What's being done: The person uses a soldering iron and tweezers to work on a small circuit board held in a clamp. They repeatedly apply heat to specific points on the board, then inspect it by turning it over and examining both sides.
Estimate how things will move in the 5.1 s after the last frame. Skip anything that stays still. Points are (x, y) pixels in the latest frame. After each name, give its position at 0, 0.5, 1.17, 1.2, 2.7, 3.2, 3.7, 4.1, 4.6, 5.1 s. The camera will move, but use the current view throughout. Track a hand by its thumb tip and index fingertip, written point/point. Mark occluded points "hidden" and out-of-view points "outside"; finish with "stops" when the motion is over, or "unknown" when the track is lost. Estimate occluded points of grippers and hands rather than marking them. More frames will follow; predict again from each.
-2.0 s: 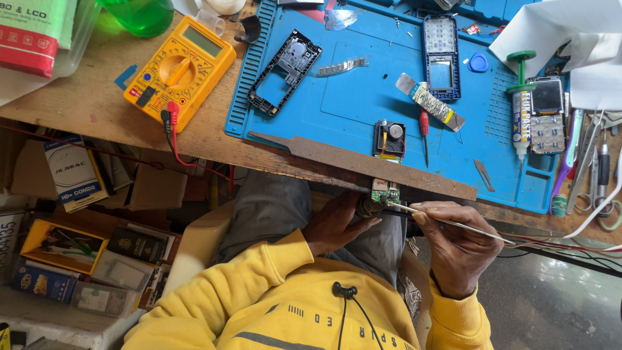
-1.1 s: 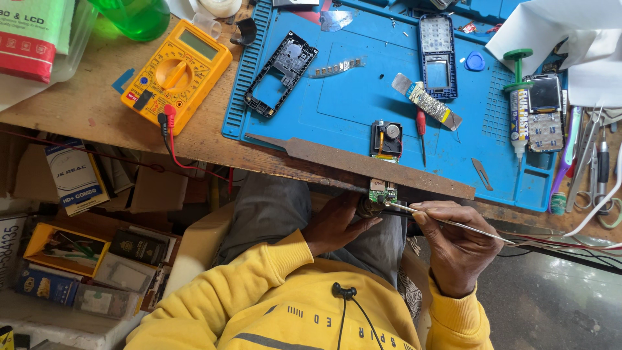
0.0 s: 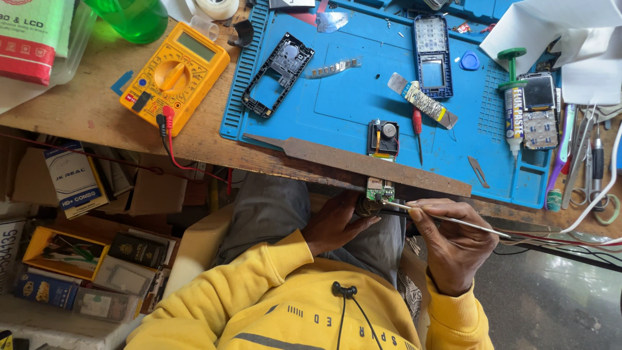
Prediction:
small green phone circuit board: (382, 162) (382, 162) (382, 162) (382, 162) (382, 162) (382, 162) (382, 162) (382, 162) (399, 190) (393, 171)
long rusty metal file: (363, 164) (363, 164) (363, 164) (363, 164) (363, 164) (363, 164) (374, 194) (386, 184) (258, 77) (195, 85)
long steel tweezers: (447, 219) (459, 219) hidden hidden hidden hidden hidden (515, 213) (506, 191) (506, 191)
hot-air soldering handpiece: (365, 207) (367, 208) (475, 333) outside hidden hidden hidden hidden hidden hidden
left hand: (376, 220)/(368, 198) (377, 221)/(367, 200) outside/(524, 317) outside/(544, 331) (419, 288)/(423, 234) (396, 249)/(421, 230) (371, 234)/(384, 205) (364, 205)/(373, 185) (205, 128)/(191, 100) (162, 125)/(152, 103)
right hand: (415, 209)/(426, 206) (436, 213)/(445, 215) (472, 340)/(498, 322) outside/(529, 338) outside unknown

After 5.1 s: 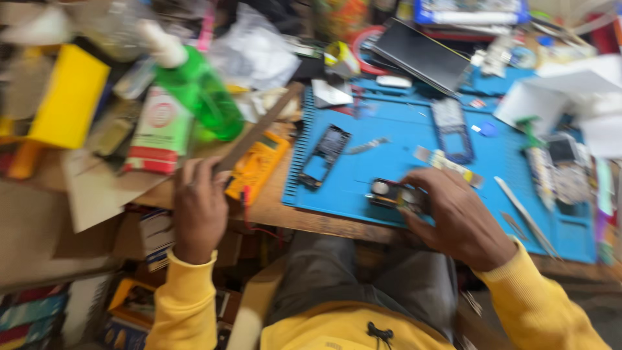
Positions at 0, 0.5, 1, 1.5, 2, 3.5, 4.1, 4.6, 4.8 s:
small green phone circuit board: (399, 196) (400, 198) (404, 192) (402, 191) (402, 190) (401, 190) (404, 190) (408, 185) (403, 184)
long rusty metal file: (243, 146) (241, 151) (230, 151) stops
crumpled glue tube: (451, 168) (446, 168) (455, 150) stops
left hand: (223, 172)/(217, 159) (235, 171)/(227, 150) (407, 204)/(415, 171) (403, 199)/(410, 173) (405, 197)/(409, 172) (402, 196)/(406, 173) (399, 196)/(406, 173) (404, 190)/(410, 163) (408, 192)/(415, 162)
right hand: (406, 215)/(407, 181) (459, 176)/(461, 155) (492, 188)/(499, 177) (498, 205)/(500, 202) (497, 202)/(499, 202) (462, 198)/(465, 182) (435, 210)/(445, 175) (463, 202)/(474, 183) (469, 210)/(482, 190)

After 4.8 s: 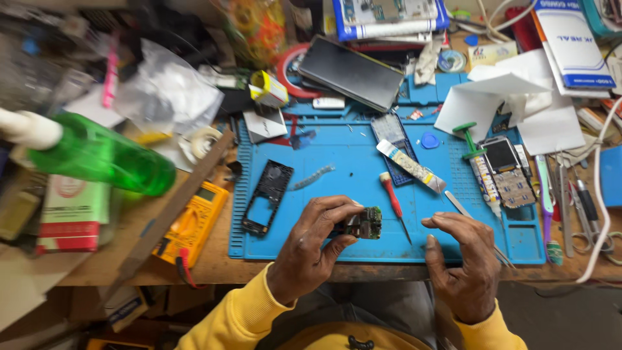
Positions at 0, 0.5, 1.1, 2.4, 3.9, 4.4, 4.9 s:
small green phone circuit board: (356, 223) (354, 226) (354, 228) (361, 227) (368, 229) (374, 232) (387, 232)
left hand: (358, 238)/(359, 207) (354, 240)/(360, 212) (354, 242)/(362, 213) (368, 242)/(363, 208) (362, 242)/(376, 210) (367, 242)/(381, 210) (378, 322)/(388, 298)
right hand: (430, 237)/(437, 219) (439, 248)/(448, 230) (439, 247)/(448, 230) (372, 254)/(384, 234) outside (546, 332)/(544, 319) (491, 278)/(492, 274)

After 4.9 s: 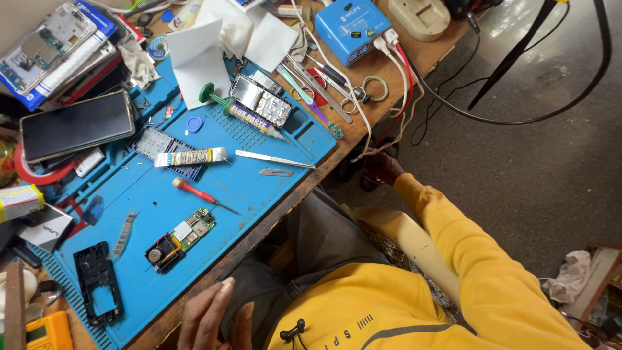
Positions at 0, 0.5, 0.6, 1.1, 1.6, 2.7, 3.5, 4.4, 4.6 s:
small green phone circuit board: (181, 240) (181, 240) (181, 240) (168, 252) (155, 253) (149, 247) (126, 262) (149, 255) (146, 258)
left hand: (249, 301)/(229, 282) (181, 281)/(149, 260) (178, 272)/(141, 247) (172, 263)/(143, 245) (163, 264)/(131, 244) (166, 259)/(136, 239) (132, 273)/(113, 273) (159, 269)/(131, 252) (154, 271)/(127, 252)
right hand: (362, 167)/(362, 163) (390, 196)/(387, 188) (401, 196)/(395, 188) (321, 226)/(307, 211) (235, 189)/(235, 186) (252, 180)/(254, 177) (248, 183)/(250, 179) (211, 207)/(202, 197) (185, 221)/(169, 204)

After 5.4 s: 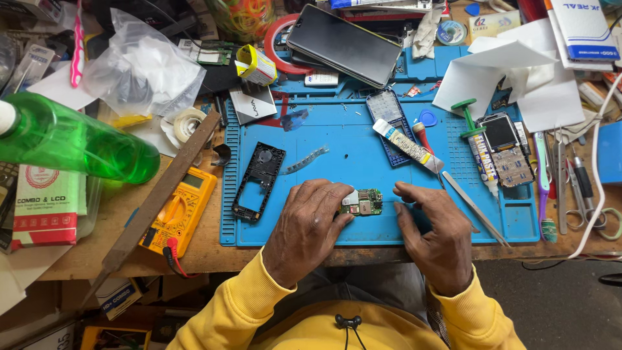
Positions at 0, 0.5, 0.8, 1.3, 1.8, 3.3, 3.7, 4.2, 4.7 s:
small green phone circuit board: (352, 202) (354, 201) (354, 206) (379, 127) (364, 129) stops
left hand: (350, 217)/(349, 189) (348, 217)/(350, 187) (349, 225)/(348, 186) (382, 152)/(391, 86) (362, 147)/(372, 93) (356, 143)/(358, 102) stops
right hand: (398, 205)/(401, 182) (377, 223)/(393, 168) (377, 221)/(395, 169) (407, 162)/(454, 100) (389, 153)/(430, 92) (383, 140)/(414, 88) stops

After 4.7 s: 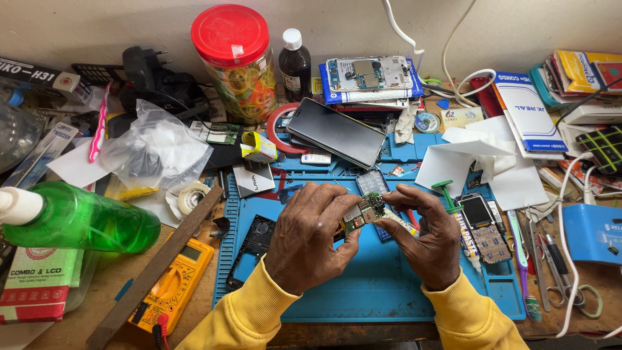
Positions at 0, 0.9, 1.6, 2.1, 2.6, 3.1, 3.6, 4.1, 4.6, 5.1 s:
small green phone circuit board: (356, 214) (357, 215) (360, 212) (360, 214) (361, 215) (366, 209) (368, 212) (352, 224) (352, 214) (352, 215)
left hand: (354, 231)/(356, 199) (356, 231)/(356, 200) (357, 231)/(360, 195) (359, 233)/(358, 199) (359, 234)/(356, 201) (353, 223)/(361, 196) (353, 217)/(362, 201) (354, 242)/(352, 219) (355, 230)/(357, 204) (356, 229)/(356, 204)
right hand: (378, 224)/(401, 184) (380, 224)/(402, 184) (390, 219)/(390, 189) (385, 222)/(382, 193) (386, 220)/(381, 194) (385, 223)/(390, 195) (387, 223)/(389, 209) (381, 226)/(381, 218) (397, 211)/(389, 196) (388, 216)/(386, 202)

